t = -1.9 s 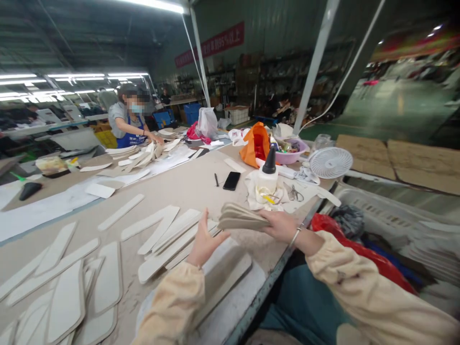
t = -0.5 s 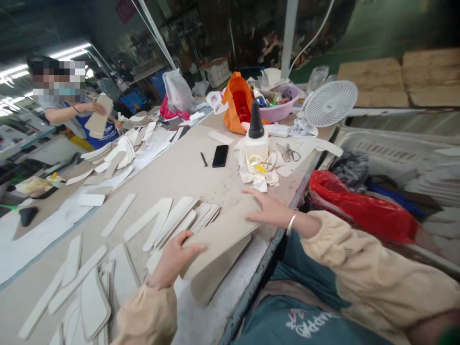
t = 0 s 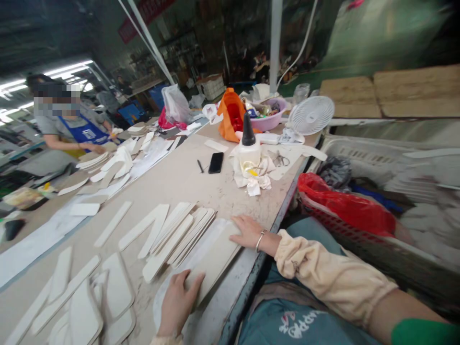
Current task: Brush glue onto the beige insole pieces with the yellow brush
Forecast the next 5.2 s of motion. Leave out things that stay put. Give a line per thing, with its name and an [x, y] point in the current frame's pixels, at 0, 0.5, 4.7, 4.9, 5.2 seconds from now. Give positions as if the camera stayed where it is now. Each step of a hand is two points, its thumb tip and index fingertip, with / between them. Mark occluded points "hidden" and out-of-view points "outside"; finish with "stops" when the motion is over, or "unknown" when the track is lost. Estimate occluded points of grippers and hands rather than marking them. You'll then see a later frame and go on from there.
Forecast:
red plastic bag: [344, 206] [344, 206] hidden [329, 205] [342, 219]
left hand: [196, 279]/[188, 277] [279, 223]/[279, 223] unknown
right hand: [228, 240]/[227, 222] [358, 186]/[346, 180] unknown

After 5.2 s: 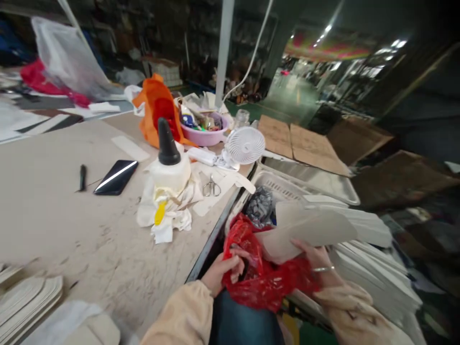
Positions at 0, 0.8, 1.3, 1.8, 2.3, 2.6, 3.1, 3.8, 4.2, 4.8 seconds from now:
stack of beige insole pieces: [305, 232] outside outside [88, 270] [137, 259] [143, 266] [137, 263] [107, 294] outside outside
red plastic bag: [262, 268] [265, 255] stops
right hand: [301, 236]/[306, 229] outside/[179, 319] outside [125, 275]/[100, 254] [185, 261]/[173, 238] [184, 262]/[172, 248] [188, 254]/[174, 229] [177, 273]/[159, 268] outside outside

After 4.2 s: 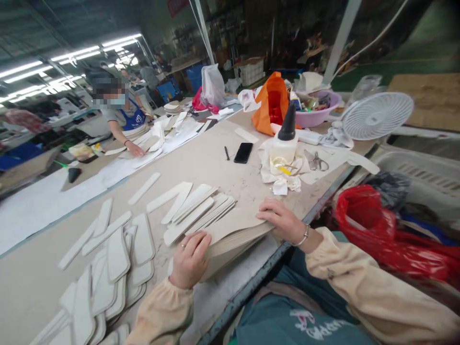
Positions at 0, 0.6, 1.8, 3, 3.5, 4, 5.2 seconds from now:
stack of beige insole pieces: [230, 233] [228, 246] [229, 250] [229, 250] [229, 250] [229, 250] [218, 252]
single beige insole piece: hidden hidden [217, 225] [153, 271] [152, 310] [179, 333] [185, 308]
single beige insole piece: hidden hidden hidden [229, 242] [220, 206] [181, 321] [176, 344]
left hand: [201, 251]/[213, 237] [211, 284]/[212, 263] [201, 236]/[205, 231] [133, 288]/[160, 272] [142, 330]/[160, 309] outside/[181, 328] outside/[198, 334]
right hand: [268, 221]/[255, 218] [271, 232]/[251, 230] [288, 229]/[283, 208] [260, 235]/[250, 228] [258, 195]/[256, 197] [198, 340]/[199, 328] [235, 253]/[220, 236]

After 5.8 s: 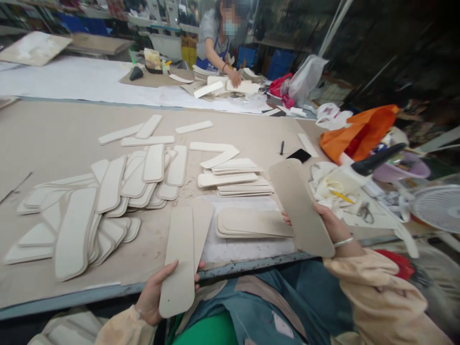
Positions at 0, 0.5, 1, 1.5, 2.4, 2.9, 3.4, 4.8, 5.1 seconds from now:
stack of beige insole pieces: [300, 207] [299, 228] [221, 259] [205, 258] [203, 256] [210, 257] [216, 254] [181, 253] [191, 248]
single beige insole piece: [201, 240] [199, 241] [190, 260] hidden hidden hidden hidden hidden hidden
single beige insole piece: [178, 261] [177, 261] [182, 265] [183, 265] [179, 260] [188, 263] [183, 261] hidden hidden
left hand: [181, 263]/[199, 266] [184, 263]/[197, 265] [182, 259]/[200, 263] [179, 261]/[197, 256] [198, 276]/[199, 245] [187, 274]/[196, 260] [190, 278]/[196, 261] [155, 266]/[156, 230] [155, 257]/[167, 245]
right hand: [307, 202]/[288, 208] [310, 218]/[280, 224] [221, 233]/[202, 255] [193, 240]/[198, 233] [193, 244]/[201, 229] [204, 237]/[199, 236] [213, 244]/[209, 232] [215, 257]/[208, 248] [232, 259]/[217, 240]

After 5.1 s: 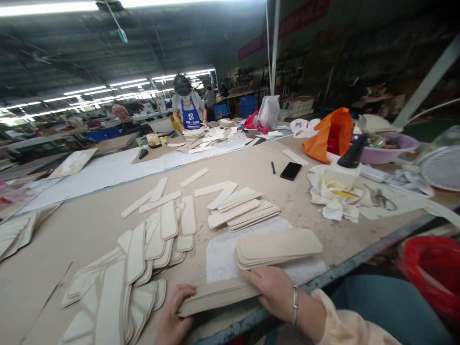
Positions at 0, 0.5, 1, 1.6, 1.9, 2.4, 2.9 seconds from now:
stack of beige insole pieces: [219, 296] [236, 296] [256, 261] [270, 244] [268, 248] [263, 245] [263, 248]
left hand: [188, 317]/[197, 299] [217, 312]/[212, 301] [244, 267]/[232, 257] [262, 256]/[252, 232] [257, 265]/[248, 232] [250, 263]/[245, 236] [246, 243]/[249, 238]
right hand: [264, 298]/[242, 279] [273, 289]/[268, 273] [306, 251]/[303, 232] [314, 237]/[314, 222] [307, 248]/[315, 224] [301, 251]/[304, 220] [310, 243]/[305, 227]

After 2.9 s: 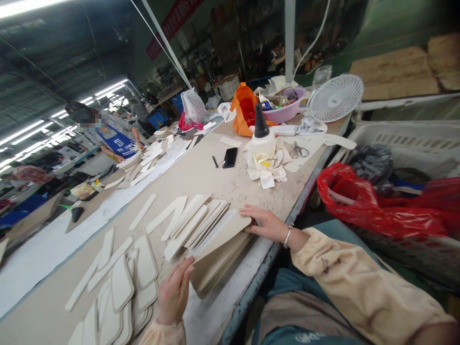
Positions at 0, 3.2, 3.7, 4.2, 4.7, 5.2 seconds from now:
stack of beige insole pieces: [219, 254] [229, 249] stops
yellow glue brush: hidden [270, 162] [270, 156] [243, 198] [202, 260] [224, 231]
right hand: [246, 230]/[239, 217] [266, 168]/[264, 165] [265, 164]/[263, 159] unknown

